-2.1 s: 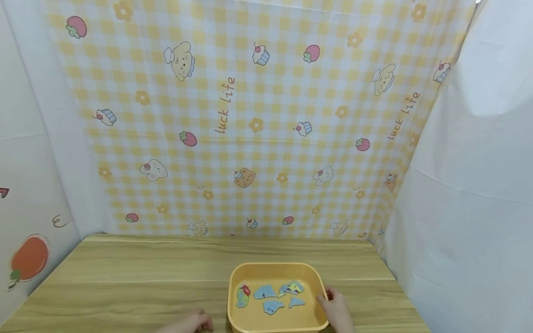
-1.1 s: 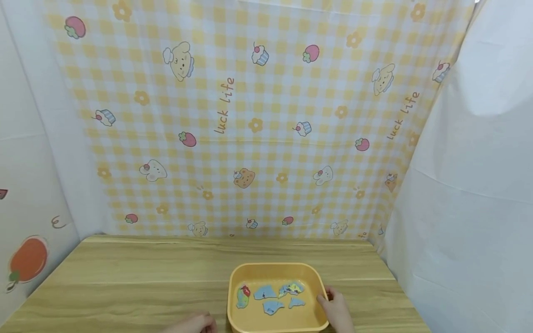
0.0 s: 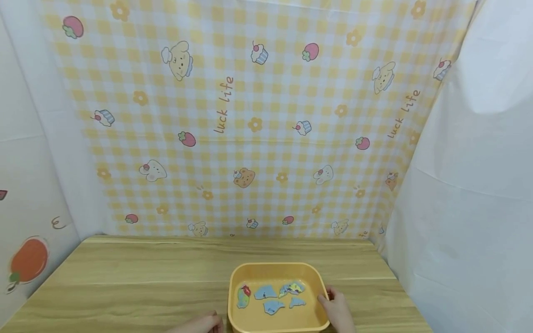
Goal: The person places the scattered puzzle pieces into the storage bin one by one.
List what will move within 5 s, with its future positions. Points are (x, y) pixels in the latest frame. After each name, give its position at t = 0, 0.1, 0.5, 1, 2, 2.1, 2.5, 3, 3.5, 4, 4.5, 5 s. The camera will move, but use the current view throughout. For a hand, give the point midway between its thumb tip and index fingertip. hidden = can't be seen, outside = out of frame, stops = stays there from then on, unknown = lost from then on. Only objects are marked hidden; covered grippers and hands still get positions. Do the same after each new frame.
small red puzzle piece: hidden hidden hidden (213, 328) (213, 301) (215, 299) (219, 292) (236, 286) (246, 289) (253, 293) (256, 305) (253, 318)

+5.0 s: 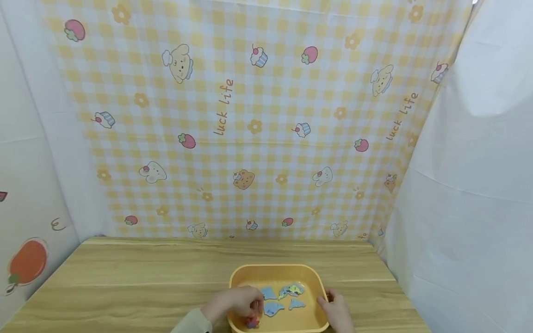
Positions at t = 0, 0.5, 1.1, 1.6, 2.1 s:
left hand: (252, 319) (253, 322) (256, 313) (257, 301) (246, 286)

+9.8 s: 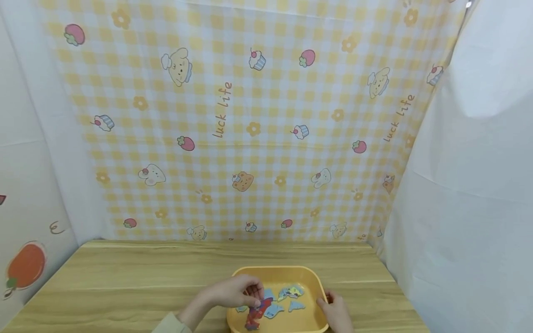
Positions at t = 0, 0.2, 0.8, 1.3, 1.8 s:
large red and purple puzzle piece: (261, 308) (268, 306) (279, 308) (280, 316) (283, 324)
left hand: (258, 307) (264, 305) (277, 306) (278, 316) (281, 322)

